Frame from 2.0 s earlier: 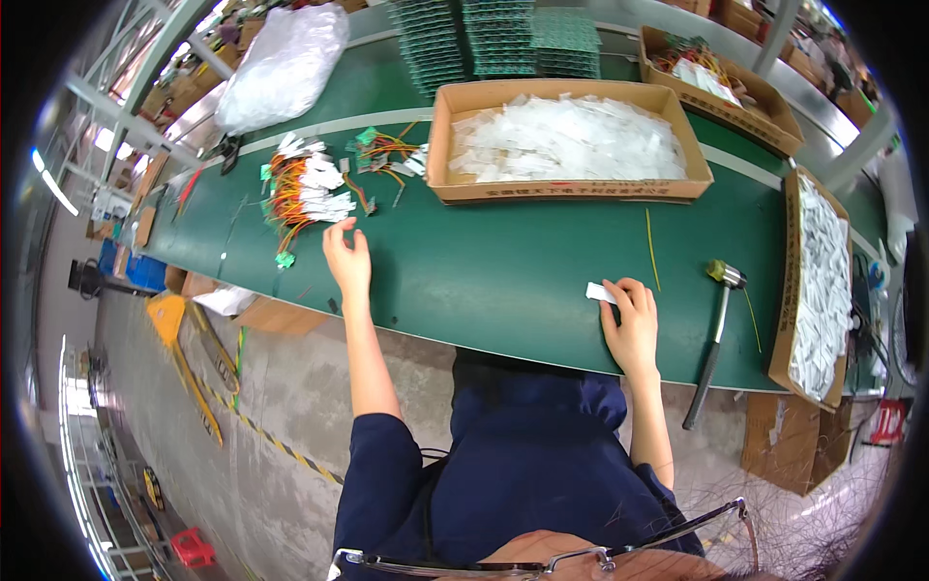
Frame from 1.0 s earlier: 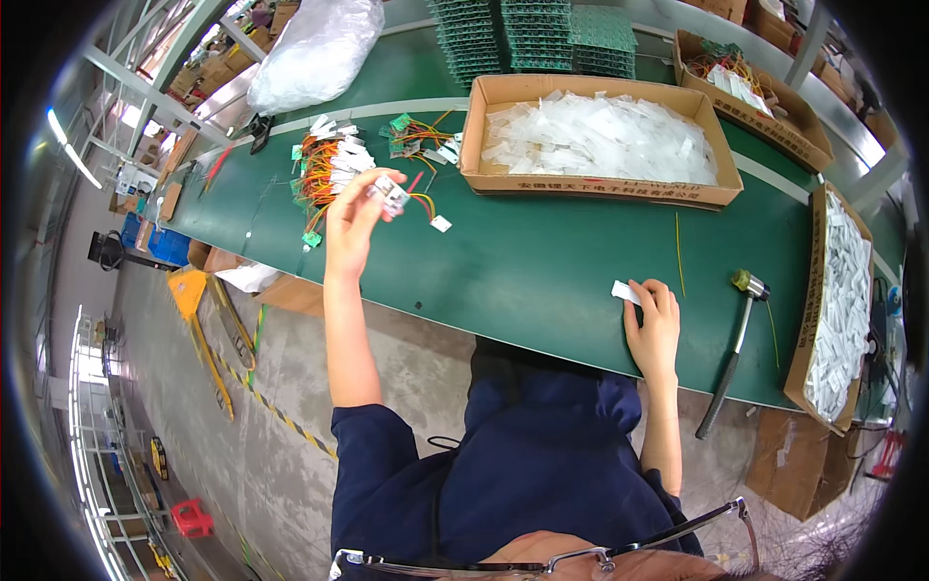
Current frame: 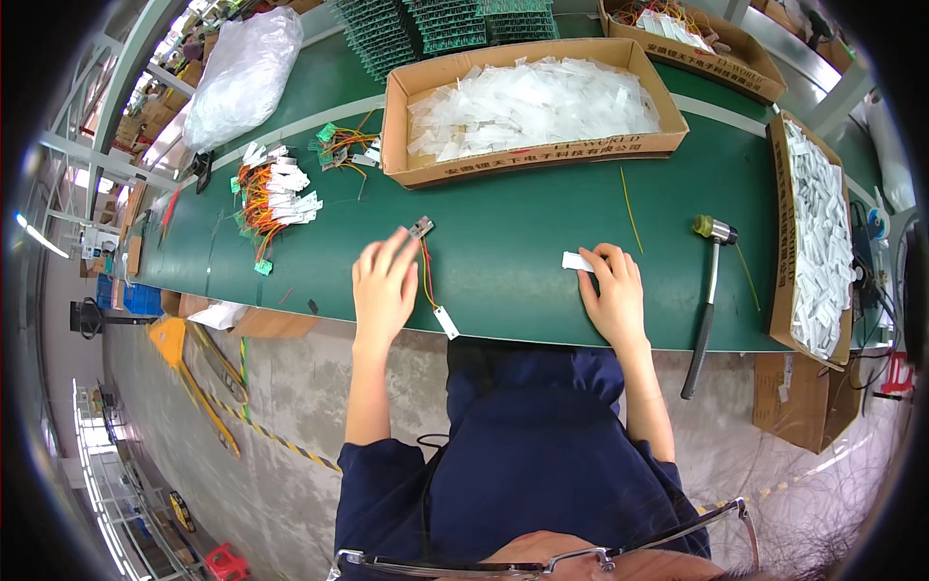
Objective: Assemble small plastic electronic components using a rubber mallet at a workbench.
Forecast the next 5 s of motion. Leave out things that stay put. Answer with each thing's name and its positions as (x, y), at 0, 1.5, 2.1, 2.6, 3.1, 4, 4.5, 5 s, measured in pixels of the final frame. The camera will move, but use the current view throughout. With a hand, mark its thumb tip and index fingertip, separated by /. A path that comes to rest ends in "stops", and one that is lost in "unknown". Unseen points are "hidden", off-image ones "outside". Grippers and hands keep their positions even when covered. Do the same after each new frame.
white plastic housing: (579, 263) (571, 279) (562, 276) stops
small circuit board with wires and LED strip: (421, 229) (456, 286) (454, 285) (456, 284) (458, 283) (468, 275) stops
left hand: (410, 267)/(415, 240) (558, 280)/(558, 272) (531, 290)/(536, 281) (527, 280)/(524, 281) (533, 288)/(531, 286) (537, 291)/(536, 272) (536, 293)/(533, 272) (533, 273)/(541, 265)
right hand: (583, 273)/(585, 253) (570, 288)/(571, 277) stops

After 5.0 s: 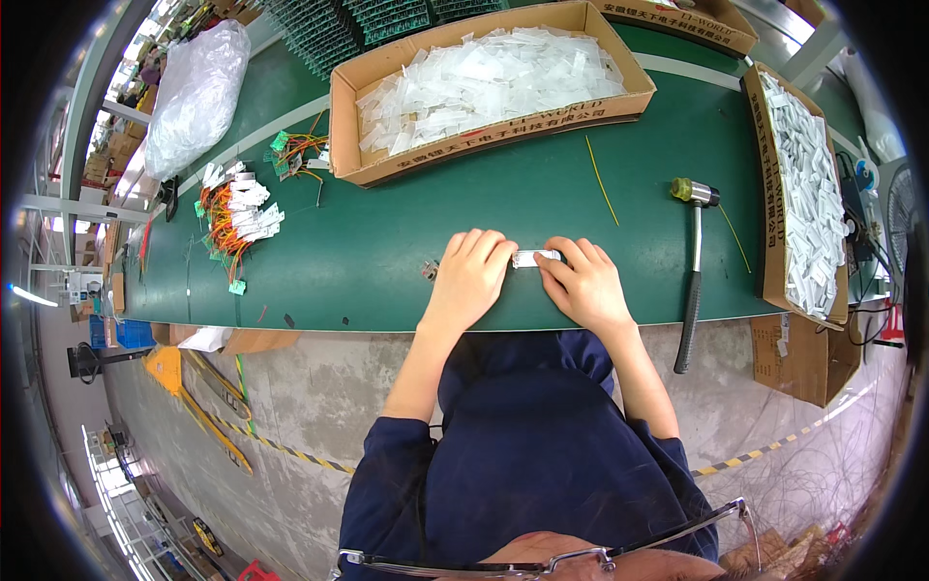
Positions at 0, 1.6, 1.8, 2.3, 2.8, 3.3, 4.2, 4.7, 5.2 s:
white plastic housing: (533, 259) (529, 261) (528, 258) (517, 256) (519, 253) (518, 253) (520, 254) (515, 247) (522, 255)
left hand: (503, 258)/(511, 249) (500, 249)/(510, 246) (498, 254)/(508, 247) (485, 270)/(496, 245) (485, 258)/(493, 242) (485, 258)/(493, 241) (486, 261)/(491, 243) (475, 227)/(482, 217) (503, 263)/(502, 244)
right hand: (546, 272)/(542, 259) (544, 274)/(540, 260) (543, 275)/(540, 264) (527, 271)/(527, 261) (526, 268)/(527, 259) (526, 268)/(527, 259) (527, 268)/(527, 259) (525, 259)/(527, 255) (537, 268)/(535, 259)

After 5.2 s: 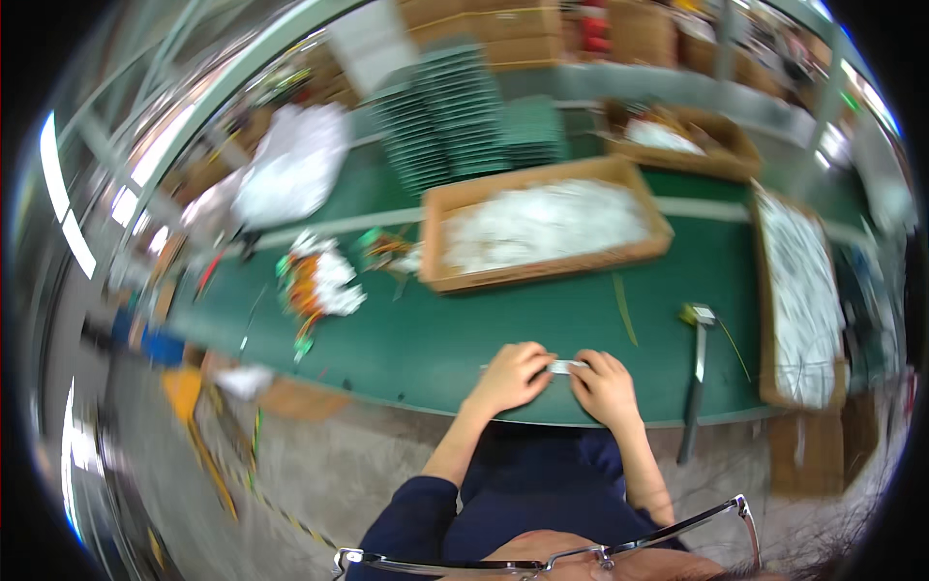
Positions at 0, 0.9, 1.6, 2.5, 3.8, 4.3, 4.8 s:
left hand: (547, 371)/(548, 355) (525, 363)/(534, 343) (549, 376)/(557, 357) stops

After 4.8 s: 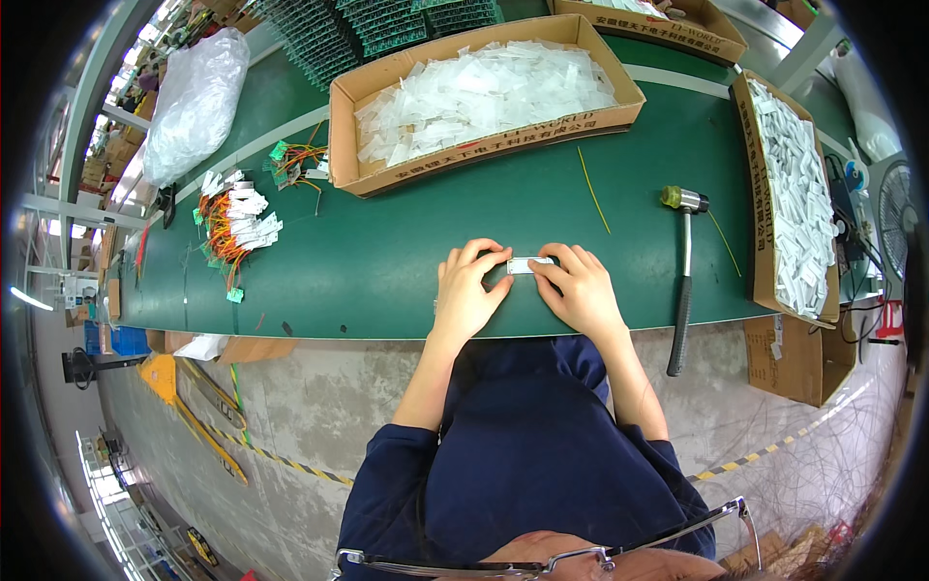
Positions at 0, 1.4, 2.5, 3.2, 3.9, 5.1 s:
translucent plastic cover: hidden hidden (570, 264) (578, 260) (525, 264) (535, 265)
right hand: (540, 278)/(536, 266) (481, 113)/(498, 103) (573, 274)/(570, 255) (576, 272)/(579, 254) (537, 275)/(527, 259) (566, 271)/(563, 246)

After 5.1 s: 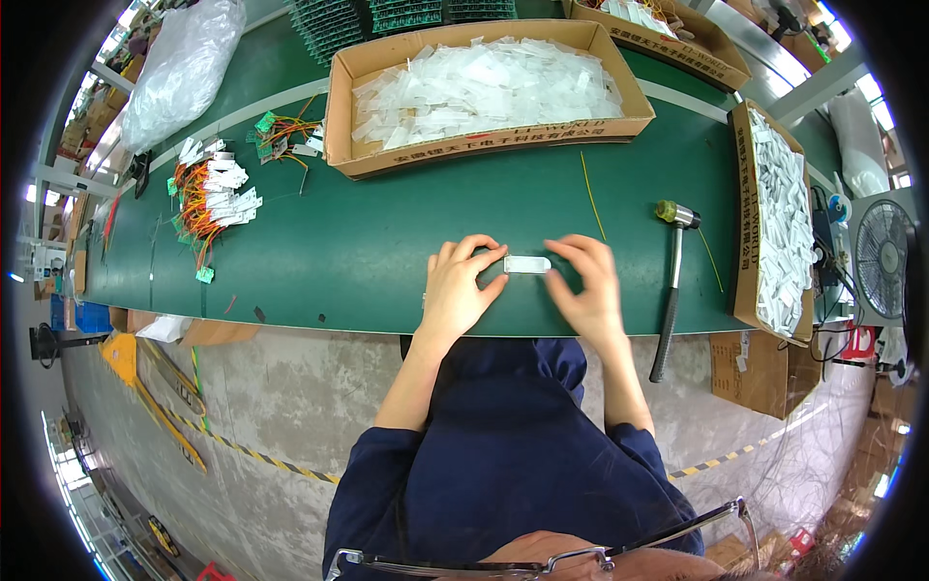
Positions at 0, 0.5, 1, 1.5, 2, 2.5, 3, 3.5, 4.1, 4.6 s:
rubber mallet with black grip: (675, 282) (682, 281) (570, 293) (522, 233) (507, 229) (509, 235) (519, 231) (505, 237) (592, 271) (592, 245)
right hand: (560, 274)/(560, 248) (669, 315)/(678, 306) (577, 354)/(583, 326) (522, 280)/(529, 266) (511, 272)/(519, 258) (513, 282)/(521, 266) (514, 278)/(525, 263) (504, 284)/(510, 271) (592, 318)/(608, 302) (561, 281)/(580, 265)

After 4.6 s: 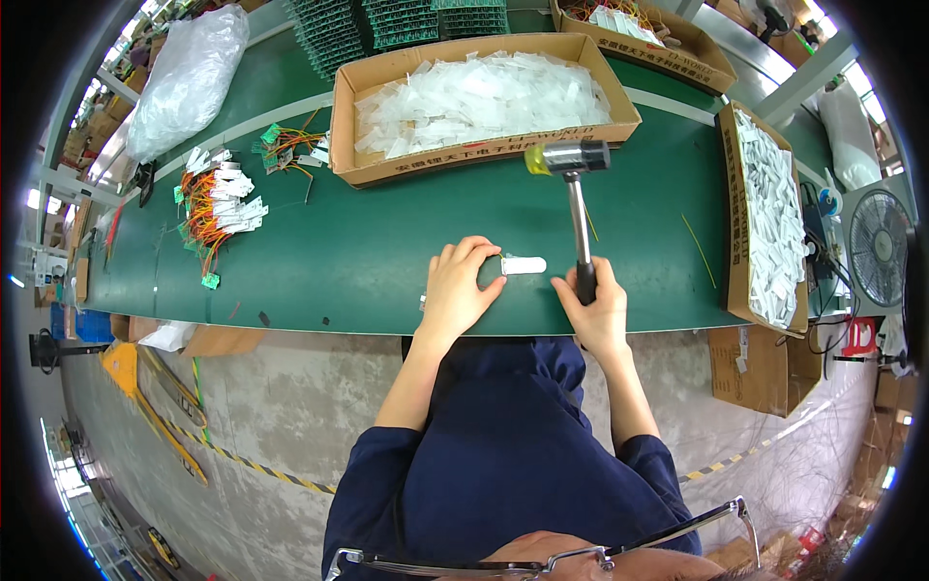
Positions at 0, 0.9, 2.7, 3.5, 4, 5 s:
rubber mallet with black grip: (582, 244) (511, 234) hidden (511, 232) (514, 231) (519, 229)
right hand: (556, 282)/(573, 266) (526, 272)/(529, 251) unknown

